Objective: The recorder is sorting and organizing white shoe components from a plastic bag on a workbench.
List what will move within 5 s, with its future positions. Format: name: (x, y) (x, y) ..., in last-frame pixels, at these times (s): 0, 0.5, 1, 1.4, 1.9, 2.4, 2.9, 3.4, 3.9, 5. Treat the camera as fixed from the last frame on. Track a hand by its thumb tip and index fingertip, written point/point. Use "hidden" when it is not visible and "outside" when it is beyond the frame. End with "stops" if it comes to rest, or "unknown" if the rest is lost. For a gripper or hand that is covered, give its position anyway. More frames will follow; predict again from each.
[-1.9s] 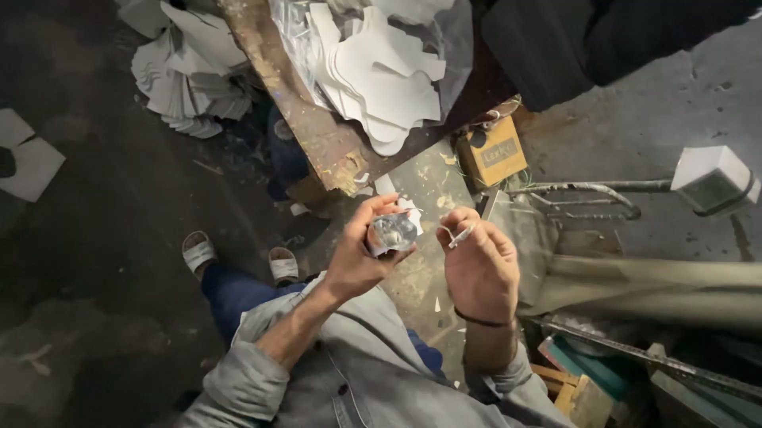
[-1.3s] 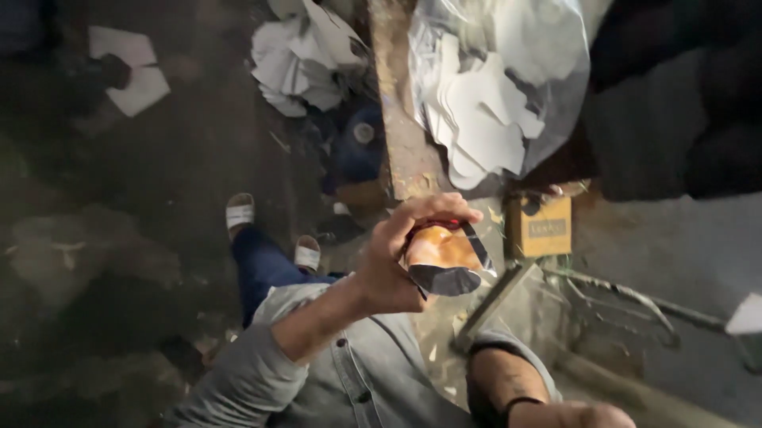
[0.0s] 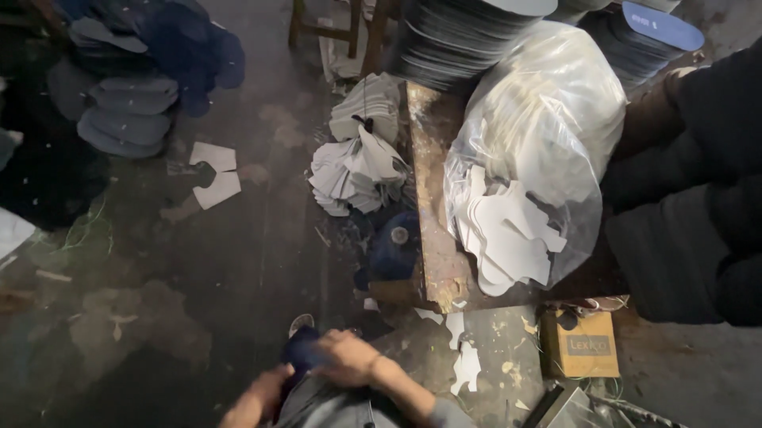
stack of white shoe cutouts: (512, 235) (512, 235) (512, 235) (516, 240) (541, 226) (418, 270) (415, 278) (392, 324) (357, 319) (342, 367)
left hand: (288, 368)/(291, 373) (291, 413)/(295, 414) (291, 404)/(296, 411) outside/(353, 425) outside (458, 318)/(466, 305) (463, 342)/(436, 270) (428, 367)/(449, 341) (414, 399)/(425, 370) outside/(403, 391)
right hand: (317, 374)/(316, 351) (323, 426)/(306, 421) (413, 397)/(409, 376) (484, 242)/(515, 224) (602, 246)/(595, 244) (479, 375)/(473, 358) (527, 305)/(531, 276) (552, 312)/(560, 318) (494, 332)/(495, 318) (511, 308)/(512, 297)

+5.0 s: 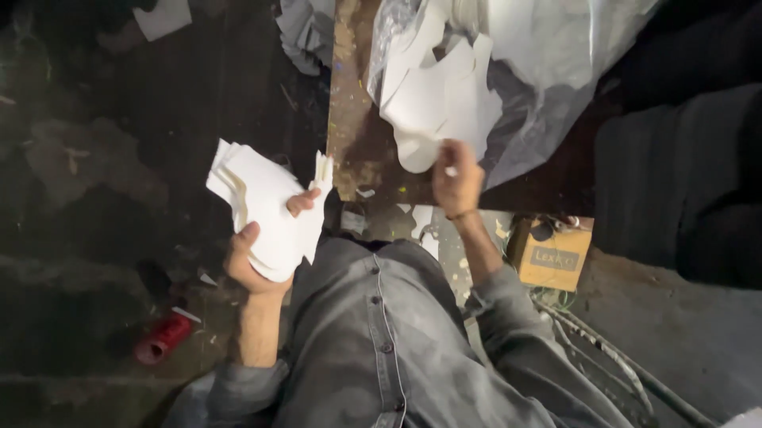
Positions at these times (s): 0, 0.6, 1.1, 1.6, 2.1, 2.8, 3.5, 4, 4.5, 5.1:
stack of white shoe cutouts: (267, 208) (320, 190) (244, 203) (282, 205) (286, 197) (204, 199) (266, 199) (295, 180) (259, 197) (275, 204)
left hand: (246, 228)/(281, 186) (328, 229)/(355, 194) (259, 238)/(285, 190) (261, 221)/(293, 181) (282, 238)/(291, 208) (214, 241)/(215, 186) (297, 233)/(251, 226) (291, 217)/(312, 191) (238, 220)/(274, 176) (252, 227)/(280, 191)
right hand: (444, 156)/(446, 142) (369, 240)/(354, 208) (450, 144)/(449, 133) (402, 179)/(404, 158) (480, 123)/(476, 128) (439, 169)/(438, 158) (417, 151)/(417, 141) (335, 242)/(318, 208) (478, 154)/(480, 142) (421, 184)/(403, 143)

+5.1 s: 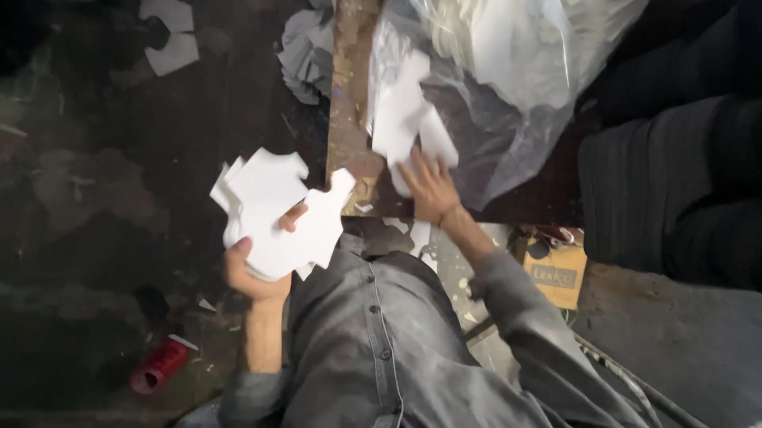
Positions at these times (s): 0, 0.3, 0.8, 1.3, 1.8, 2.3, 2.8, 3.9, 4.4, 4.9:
stack of white shoe cutouts: (274, 216) (261, 208) (275, 206) (305, 224) (254, 221) (320, 178) (207, 231) (249, 203) (258, 207) (265, 219)
bunch of white shoe cutouts: hidden hidden hidden hidden hidden hidden hidden hidden (522, 148) (569, 145)
clear plastic bag of white cutouts: (500, 69) (500, 69) (500, 69) (500, 69) (500, 69) (500, 69) (531, 49) (531, 57) (504, 65) (504, 65)
left hand: (251, 239)/(279, 205) (232, 239)/(254, 189) (251, 232)/(274, 188) (294, 241)/(319, 208) (242, 254)/(262, 206) (308, 237)/(324, 211) (195, 247)/(205, 226) (224, 234)/(242, 201) (234, 226)/(253, 191) (242, 247)/(261, 207)
right hand: (416, 198)/(398, 159) (479, 145)/(482, 134) (379, 197)/(386, 168) (459, 162)/(458, 151) (383, 218)/(370, 195) (326, 237)/(323, 222) (585, 73)/(600, 60) (488, 124)/(509, 96) (545, 183)/(568, 164) (476, 135)/(490, 106)

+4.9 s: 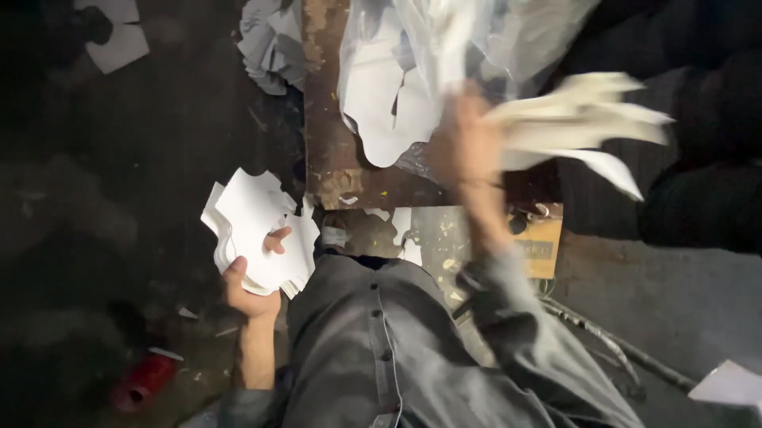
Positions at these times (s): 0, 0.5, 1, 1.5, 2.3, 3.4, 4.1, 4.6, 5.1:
stack of white shoe cutouts: (260, 232) (256, 263) (267, 247) (285, 249) (263, 247) (274, 243) (288, 211) (266, 246) (280, 239)
bunch of white shoe cutouts: (554, 125) (413, 94) (404, 124) stops
left hand: (240, 264)/(253, 219) (244, 287)/(254, 248) (257, 279)/(262, 235) (276, 280)/(291, 242) (256, 274)/(264, 227) (286, 272)/(293, 232) (287, 253)/(280, 223) (249, 280)/(252, 226) (275, 272)/(282, 217)
right hand: (459, 120)/(470, 89) (392, 182)/(391, 126) (385, 181)/(383, 131) (397, 183)/(396, 172) (414, 163)/(410, 151) (395, 210)/(383, 197) (333, 241)/(323, 214) (393, 174)/(389, 168) (478, 133)/(467, 125)

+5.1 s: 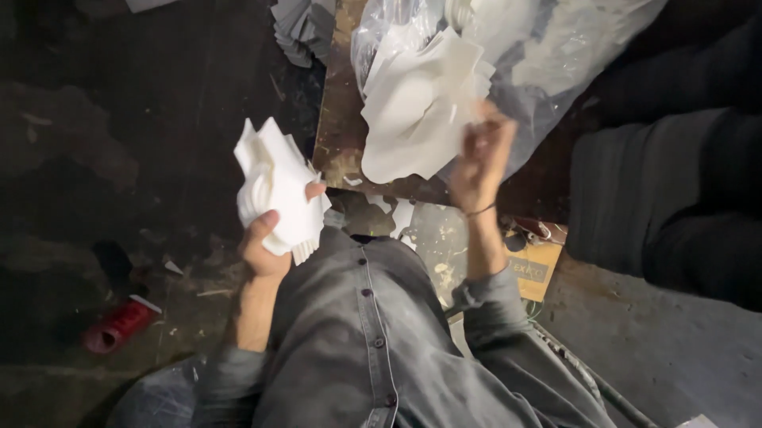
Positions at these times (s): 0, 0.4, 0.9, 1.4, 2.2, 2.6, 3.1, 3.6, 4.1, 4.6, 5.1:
stack of white shoe cutouts: (281, 190) (288, 188) (328, 171) (277, 199) (306, 194) (286, 196) (322, 189) (287, 187) (295, 187) (293, 197) (290, 193)
left hand: (270, 221)/(288, 171) (265, 222)/(293, 191) (318, 218)/(325, 178) (265, 228)/(294, 187) (302, 219)/(330, 187) (257, 221)/(284, 178) (312, 221)/(318, 178) (269, 223)/(285, 182) (285, 225)/(308, 180) (291, 223)/(304, 175) (275, 228)/(303, 190)
right hand: (498, 131)/(489, 122) (392, 172)/(398, 151) (327, 212)/(326, 194) (411, 143)/(411, 130) (372, 213)/(372, 200) (395, 174)/(395, 146) (364, 213)/(339, 202) (405, 167)/(401, 150) (462, 111)/(456, 107) (486, 104)/(482, 98) (387, 172)/(382, 147)

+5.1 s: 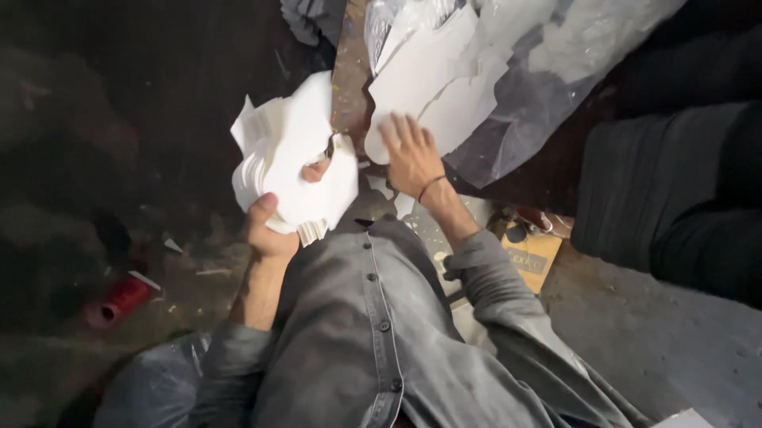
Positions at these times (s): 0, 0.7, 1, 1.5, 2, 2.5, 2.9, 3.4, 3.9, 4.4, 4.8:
stack of white shoe cutouts: (292, 164) (319, 159) (283, 178) (311, 163) (293, 175) (302, 161) (297, 163) (307, 143) (303, 169) (287, 171) (300, 171)
left hand: (274, 200)/(305, 163) (300, 201)/(316, 160) (257, 201)/(289, 157) (315, 201)/(314, 160) (288, 199)/(304, 154) (273, 199)/(307, 172) (285, 198)/(312, 160) (285, 191)/(296, 162) (298, 196)/(303, 154) (255, 191)/(285, 151) (282, 194)/(304, 150)
right hand: (391, 151)/(389, 124) (345, 149)/(365, 106) (421, 130)/(420, 118) (342, 222)/(337, 175) (444, 136)/(442, 128) (396, 148)/(410, 121) (470, 117)/(476, 111) (417, 126)/(423, 107) (367, 181)/(364, 147) (394, 144)/(403, 116) (463, 145)/(469, 120)

